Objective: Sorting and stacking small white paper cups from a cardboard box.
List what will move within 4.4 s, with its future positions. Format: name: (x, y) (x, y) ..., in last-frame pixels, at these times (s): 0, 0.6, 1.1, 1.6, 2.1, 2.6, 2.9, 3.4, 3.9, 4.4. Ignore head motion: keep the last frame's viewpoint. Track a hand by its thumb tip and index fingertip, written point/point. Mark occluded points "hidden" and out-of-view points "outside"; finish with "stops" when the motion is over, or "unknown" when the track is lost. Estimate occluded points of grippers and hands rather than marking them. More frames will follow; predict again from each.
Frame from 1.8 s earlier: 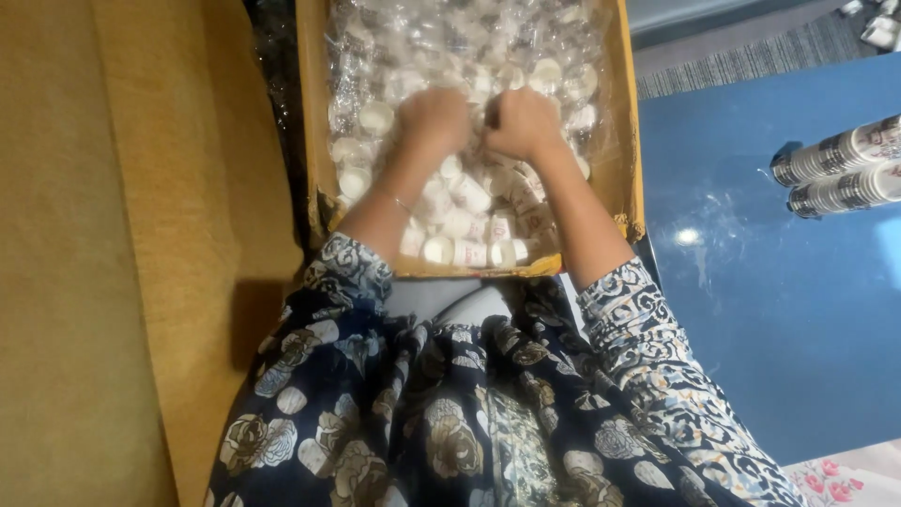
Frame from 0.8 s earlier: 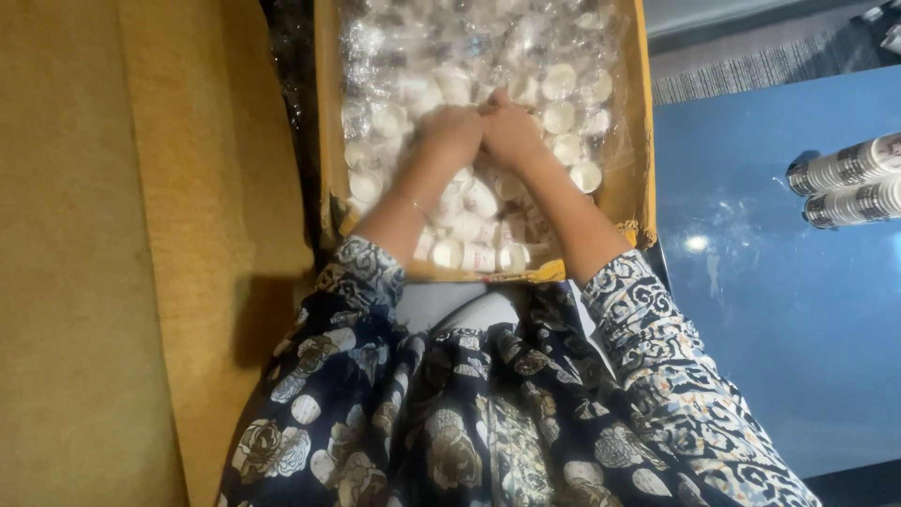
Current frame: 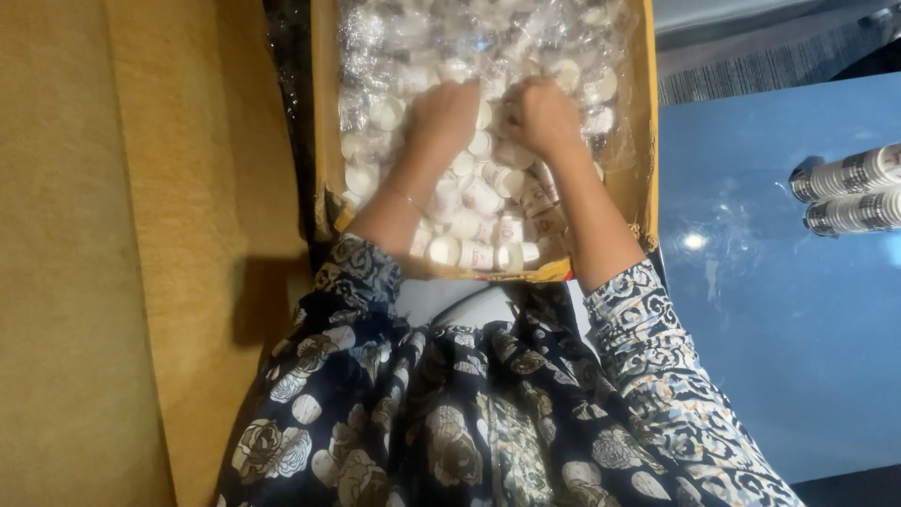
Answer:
stack of white paper cups: hidden hidden hidden (499, 78) (466, 68) (491, 81) (488, 75) (482, 73) (497, 80) (483, 60)
left hand: (467, 102)/(456, 103) (466, 109)/(460, 103) (465, 111)/(459, 104) (497, 62)/(475, 79) (455, 27)/(441, 29) (471, 51)/(488, 69) (473, 45)/(470, 56) (479, 44)/(475, 54) (490, 54)/(486, 62) (476, 38)/(473, 45)
right hand: (519, 116)/(511, 104) (486, 125)/(481, 103) (478, 130)/(480, 112) (508, 89)/(509, 92) (463, 135)/(458, 108) (514, 68)/(525, 91) (510, 86)/(496, 80) (523, 148)/(520, 139) (524, 63)/(539, 85) (533, 95)/(518, 80)

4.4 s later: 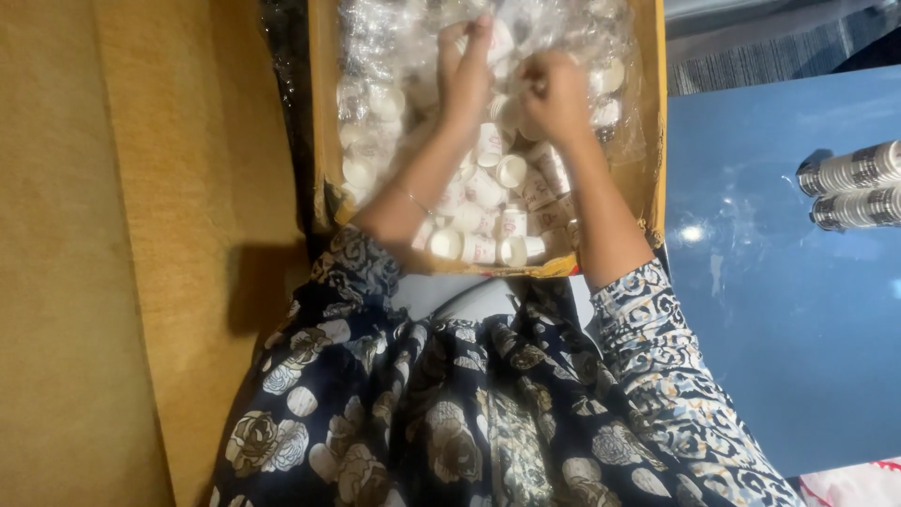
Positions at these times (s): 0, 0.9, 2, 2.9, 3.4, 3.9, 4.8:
stack of white paper cups: (493, 41) (504, 56) (499, 53) (503, 50) (489, 70) (469, 97) (479, 86)
left hand: (487, 17)/(482, 24) (507, 32)/(498, 39) (500, 28)/(489, 31) (488, 23)/(487, 32) (464, 45)/(484, 58) (448, 82)/(455, 85) (454, 76)/(469, 72)
right hand: (543, 79)/(528, 62) (518, 88)/(523, 83) (503, 115)/(498, 109) (535, 56)/(537, 55) (528, 62)/(531, 58) (483, 105)/(490, 89) (517, 70)/(517, 66)

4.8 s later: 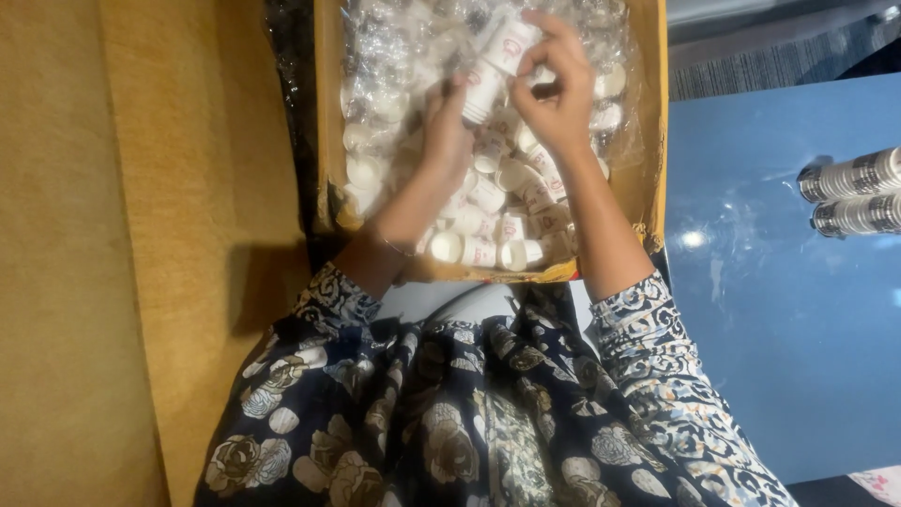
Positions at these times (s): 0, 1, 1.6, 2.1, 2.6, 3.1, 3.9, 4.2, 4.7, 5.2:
small white paper cup: hidden hidden hidden hidden hidden hidden hidden (528, 74) (504, 75) hidden
left hand: (461, 80)/(475, 76) (483, 87)/(486, 86) (474, 72)/(470, 74) (481, 75)/(474, 78) (487, 78)/(480, 80) (485, 84)/(477, 85) (482, 81)/(472, 78) stops
right hand: (524, 75)/(524, 71) (523, 68)/(534, 87) (504, 112)/(520, 117) (529, 108)/(526, 102) (536, 78)/(531, 78) (530, 76)/(538, 77) (511, 148)/(518, 132) (512, 71)/(523, 51) (497, 87)/(495, 54) (517, 161)/(514, 148)

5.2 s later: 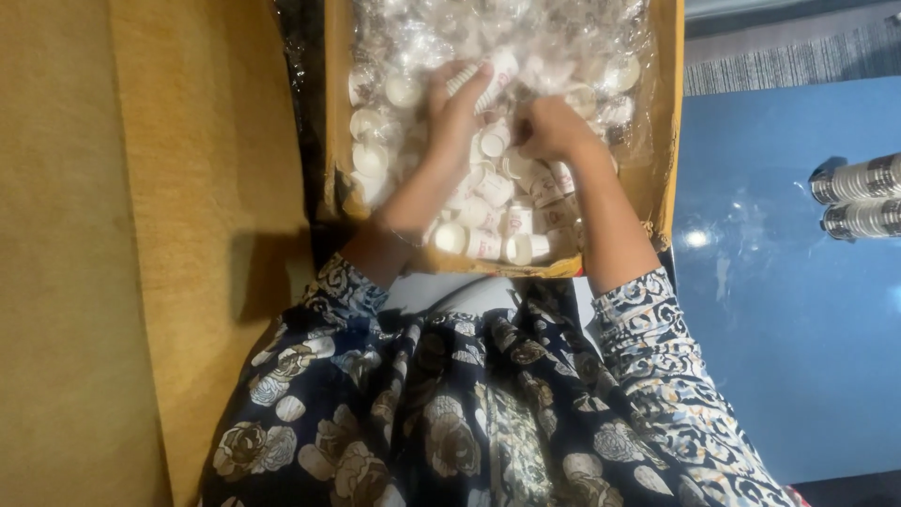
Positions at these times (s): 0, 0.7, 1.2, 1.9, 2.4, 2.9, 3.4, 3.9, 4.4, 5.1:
stack of white paper cups: (486, 82) (492, 82) (496, 88) (484, 74) (493, 78) (504, 89) (504, 89) (502, 90) (487, 80) (490, 87)
left hand: (486, 69)/(472, 64) (495, 74)/(479, 64) (499, 81)/(483, 73) (480, 62)/(466, 57) (493, 67)/(477, 62) (507, 80)/(493, 70) (508, 79)/(493, 71) (506, 83)/(492, 72) (486, 69)/(473, 61) (497, 88)/(482, 70)
right hand: (525, 153)/(521, 140) (527, 101)/(522, 93) (546, 63)/(544, 72) (539, 104)/(524, 98) (511, 121)/(506, 112) (530, 85)/(526, 67) (527, 108)/(525, 77) (521, 98)/(541, 76) (560, 84)/(544, 79) (540, 70)/(547, 66)

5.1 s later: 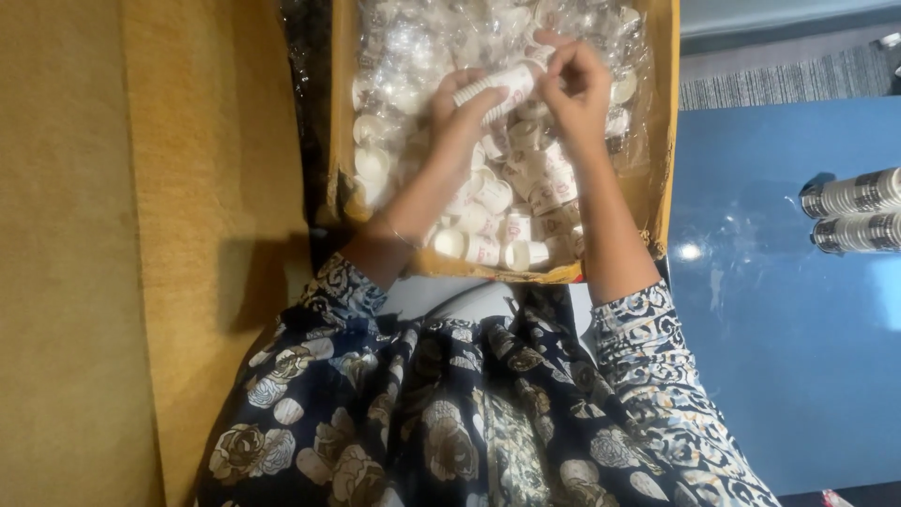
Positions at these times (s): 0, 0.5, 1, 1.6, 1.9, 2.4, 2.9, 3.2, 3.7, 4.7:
stack of white paper cups: (496, 92) (521, 95) (503, 73) (514, 75) (513, 92) (507, 89) (511, 92) (508, 93) (512, 110) (506, 84)
left hand: (503, 93)/(487, 75) (526, 95)/(523, 89) (510, 74)/(507, 66) (515, 79)/(513, 76) (523, 88)/(518, 86) (518, 102)/(500, 91) (522, 102)/(500, 88) (519, 101)/(501, 88) (532, 114)/(517, 97) (516, 94)/(497, 74)
right hand: (544, 77)/(551, 73) (565, 65)/(563, 59) (537, 150)/(533, 139) (536, 113)/(538, 108) (534, 79)/(541, 72) (544, 62)/(550, 69) (522, 162)/(525, 143) (520, 153)/(521, 129) (534, 73)/(521, 75) (513, 184)/(510, 151)

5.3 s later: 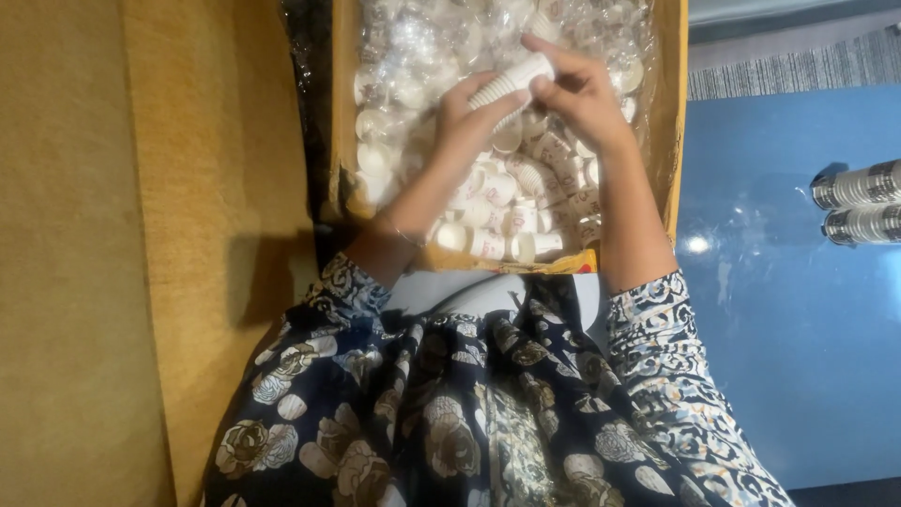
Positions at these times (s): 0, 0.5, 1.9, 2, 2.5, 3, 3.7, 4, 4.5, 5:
stack of white paper cups: (512, 86) (519, 78) (502, 68) (502, 66) (500, 66) (509, 74) (507, 68) (507, 63) (496, 58) (496, 56)
small white paper cup: hidden hidden (566, 55) (575, 42) (554, 73) hidden hidden hidden hidden hidden
short stack of nested paper cups: hidden hidden (514, 136) (526, 168) (526, 168) hidden hidden hidden hidden hidden
left hand: (518, 95)/(504, 74) (525, 93)/(508, 65) (511, 78)/(495, 53) (512, 78)/(496, 53) (514, 81)/(495, 52) (519, 87)/(502, 60) (519, 84)/(503, 54) (516, 79)/(501, 46) (513, 71)/(492, 39) (507, 71)/(491, 40)
right hand: (533, 81)/(526, 43) (512, 158)/(530, 153) (541, 80)/(547, 60) (552, 65)/(557, 46) (542, 87)/(562, 49) (511, 130)/(512, 121) (526, 106)/(542, 77) (532, 93)/(550, 57) (488, 235)/(492, 209) (489, 137)/(494, 106)

